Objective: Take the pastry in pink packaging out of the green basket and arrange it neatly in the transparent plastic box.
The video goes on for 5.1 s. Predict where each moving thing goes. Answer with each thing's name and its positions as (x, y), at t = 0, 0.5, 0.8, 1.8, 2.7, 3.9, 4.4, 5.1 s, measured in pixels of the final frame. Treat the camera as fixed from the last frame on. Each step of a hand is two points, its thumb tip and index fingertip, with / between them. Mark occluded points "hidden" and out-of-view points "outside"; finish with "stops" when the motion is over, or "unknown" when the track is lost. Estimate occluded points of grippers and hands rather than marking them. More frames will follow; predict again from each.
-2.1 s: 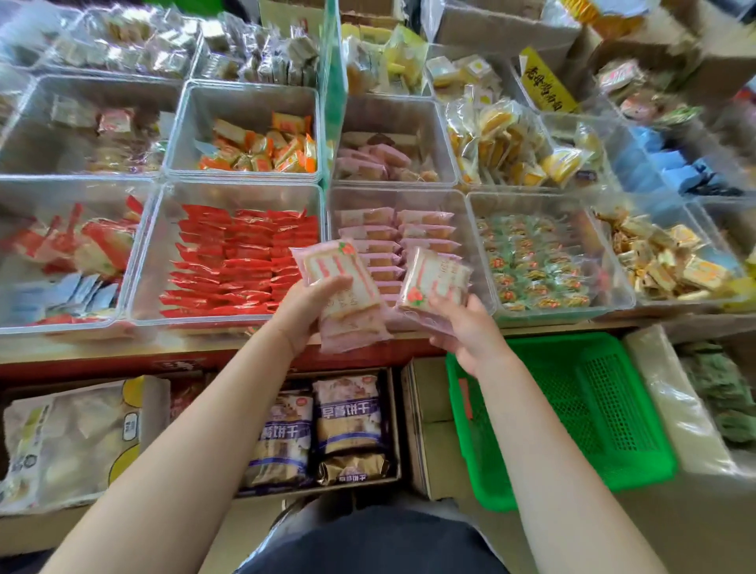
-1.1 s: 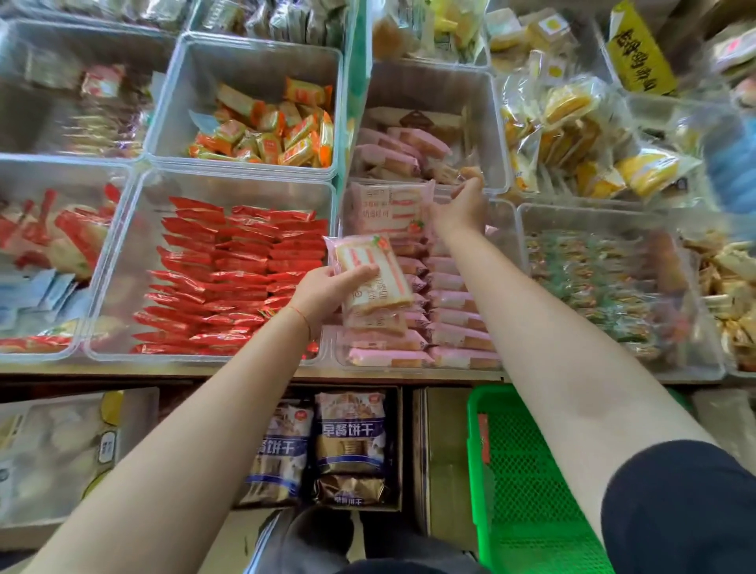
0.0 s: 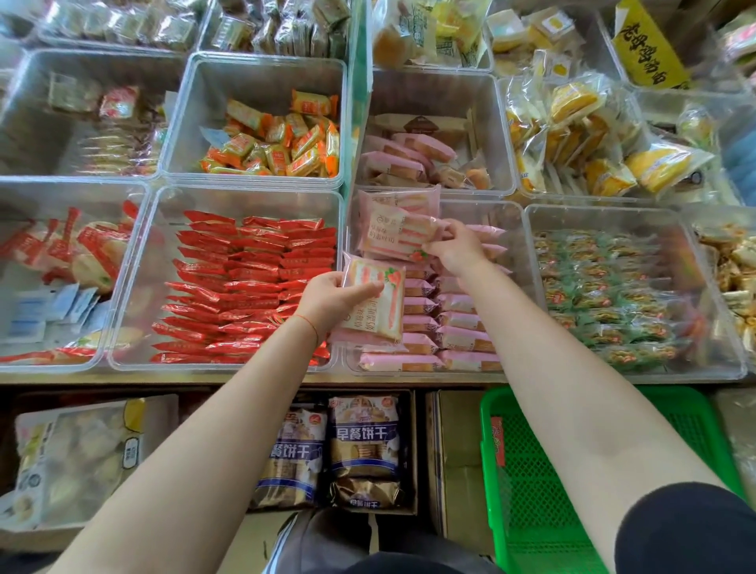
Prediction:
pink-wrapped sandwich pastry: (399, 199) (399, 199) (399, 199) (399, 199) (399, 199) (401, 196) (380, 205) (390, 203)
pink-wrapped sandwich pastry: (399, 232) (403, 216) (403, 216) (403, 216) (387, 195) (383, 180) stops
pink-wrapped sandwich pastry: (371, 301) (392, 283) (428, 240) (400, 250) stops
left hand: (384, 286)/(374, 288) (404, 272)/(398, 251) (362, 278)/(350, 259) (366, 280)/(345, 230) (363, 280)/(342, 229) (361, 286)/(353, 251) (361, 284)/(353, 261) (364, 284)/(352, 261)
right hand: (422, 248)/(426, 231) (402, 278)/(402, 269) (438, 265)/(442, 249) (450, 224)/(456, 213) (373, 222)/(383, 205) (438, 195)/(432, 191) (394, 189)/(404, 179) (398, 267)/(439, 226)

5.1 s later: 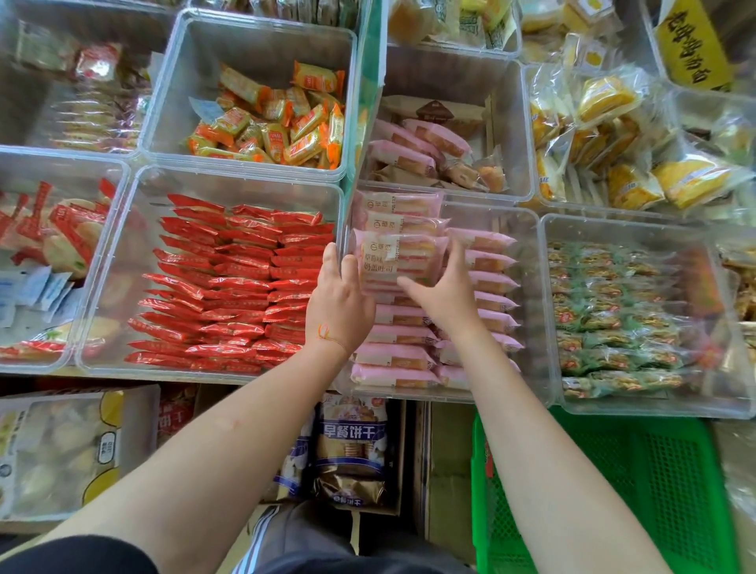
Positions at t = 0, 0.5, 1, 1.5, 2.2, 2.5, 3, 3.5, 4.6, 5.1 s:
pink-wrapped sandwich pastry: (399, 258) (400, 244) (388, 246) (401, 257) stops
left hand: (361, 291)/(349, 264) (360, 295)/(355, 266) (366, 297)/(359, 294) (363, 291)/(351, 286) (364, 288)/(337, 240) (362, 290)/(337, 244) (423, 374)/(405, 366) (406, 355)/(411, 333) (400, 339)/(386, 352) (398, 316)/(398, 316)
right hand: (399, 276)/(447, 233) (381, 258)/(435, 236) (365, 269)/(384, 184) (469, 237)/(471, 223) (444, 292)/(452, 255) (447, 305)/(452, 275) (453, 380)/(458, 376) (467, 359)/(460, 339) (500, 341)/(484, 339) (489, 345)/(483, 352)

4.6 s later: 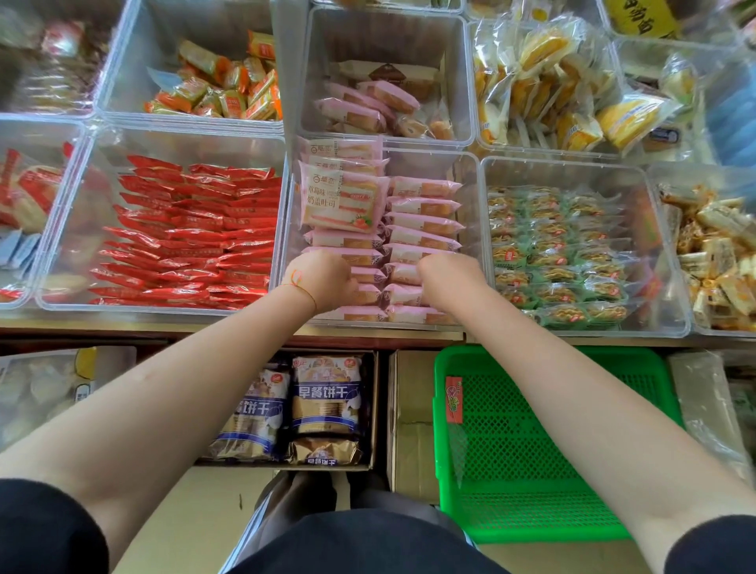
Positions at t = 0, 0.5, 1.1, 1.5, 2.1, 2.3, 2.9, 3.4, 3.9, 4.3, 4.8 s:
left hand: (346, 276)/(333, 290) (346, 258)/(347, 259) (340, 254)/(343, 256) (343, 238)/(342, 243) (338, 251)/(347, 247) (347, 248)/(344, 248) (317, 263)/(313, 249) (324, 259)/(314, 242) stops
right hand: (440, 274)/(428, 276) (432, 280)/(424, 284) (423, 250)/(421, 243) (434, 274)/(426, 275) (434, 253)/(420, 255) (418, 252)/(414, 258) (422, 241)/(418, 241) (409, 245)/(401, 242) (415, 222)/(410, 214) (429, 228)/(416, 215) (416, 232)/(398, 217)

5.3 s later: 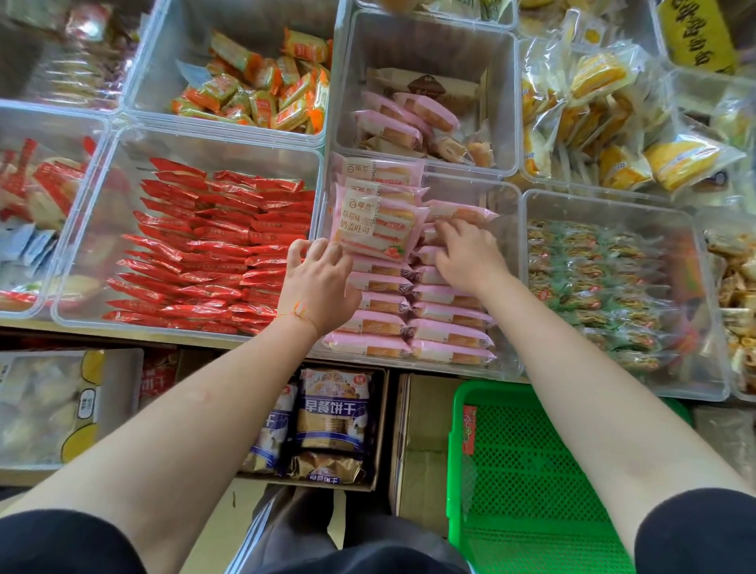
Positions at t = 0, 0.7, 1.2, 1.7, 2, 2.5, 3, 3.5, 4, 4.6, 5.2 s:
pink-wrapped sandwich pastry: (377, 225) (377, 225) (377, 225) (377, 225) (377, 225) (377, 225) (377, 225) (363, 226) (357, 214) (365, 213) (363, 224)
left hand: (348, 284)/(341, 273) (348, 284)/(340, 276) (344, 282)/(341, 274) (370, 338)/(356, 330) (356, 320)/(357, 322) (383, 304)/(352, 310) (340, 273)/(315, 217) (336, 272)/(313, 218) (344, 282)/(347, 218) (350, 284)/(358, 231) (335, 284)/(327, 237)
right hand: (439, 245)/(440, 226) (428, 238)/(443, 210) (385, 316)/(393, 316) (430, 323)/(430, 326) (462, 343)/(459, 346) (445, 337)/(460, 344) (396, 291)/(426, 293) (366, 255)/(350, 187) (358, 214)/(357, 161) (373, 197)/(390, 166) (370, 249)/(371, 197)

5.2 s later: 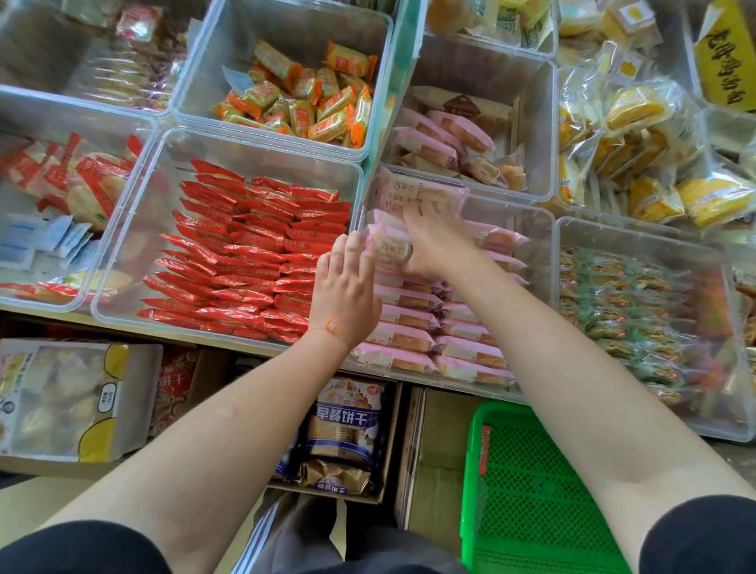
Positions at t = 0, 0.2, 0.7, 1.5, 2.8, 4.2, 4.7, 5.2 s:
pink-wrapped sandwich pastry: (409, 210) (409, 210) (409, 210) (409, 210) (409, 210) (417, 229) (440, 223) (440, 223)
pink-wrapped sandwich pastry: (399, 240) (401, 217) (400, 236) (400, 235) (399, 267) (408, 272) (408, 272) (428, 237)
left hand: (367, 298)/(363, 250) (365, 294)/(361, 265) (365, 295)/(361, 265) (365, 296)/(363, 259) (362, 284)/(349, 231) (369, 289)/(357, 260) (366, 291)/(356, 262) (365, 283)/(344, 231)
right hand: (404, 265)/(408, 214) (405, 237)/(422, 191) (398, 250)/(406, 196) (381, 253)/(403, 192) (394, 256)/(417, 270) (446, 226)/(439, 208) (411, 250)/(436, 217) (452, 259)/(454, 238)

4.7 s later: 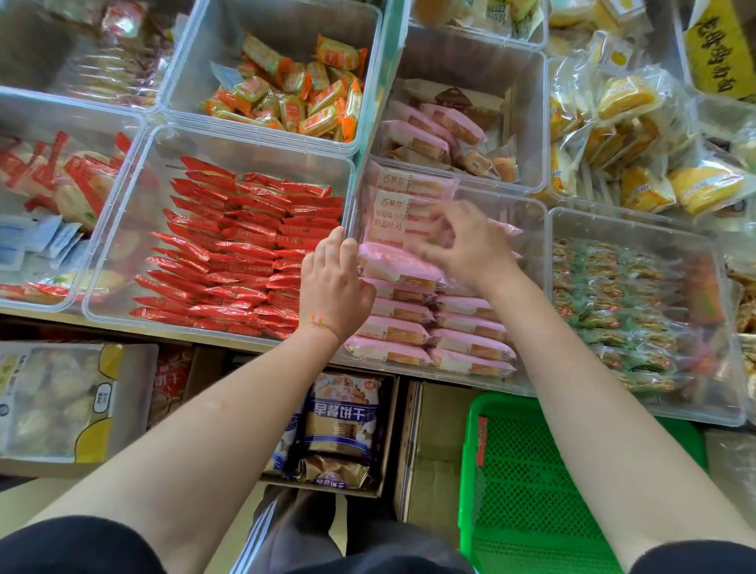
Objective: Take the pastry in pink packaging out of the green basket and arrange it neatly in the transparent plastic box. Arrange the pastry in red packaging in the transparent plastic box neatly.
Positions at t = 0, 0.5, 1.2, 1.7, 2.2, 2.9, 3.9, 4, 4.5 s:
pink-wrapped sandwich pastry: (402, 265) (420, 230) (402, 240) (394, 237) (396, 231) (403, 237) stops
left hand: (360, 285)/(349, 257) (358, 277)/(337, 226) (358, 277)/(342, 228) (357, 281)/(342, 230) (357, 281)/(344, 229) (364, 283)/(353, 229) (141, 222)/(126, 175) (140, 209)/(128, 165) (145, 202)/(129, 158)
right hand: (404, 243)/(428, 209) (445, 251)/(446, 230) (419, 253)/(447, 230) (368, 231)/(386, 186) (358, 240)/(376, 190) (451, 224)/(486, 211) (204, 286)/(213, 275) (178, 282)/(194, 274) (199, 269)/(195, 270)

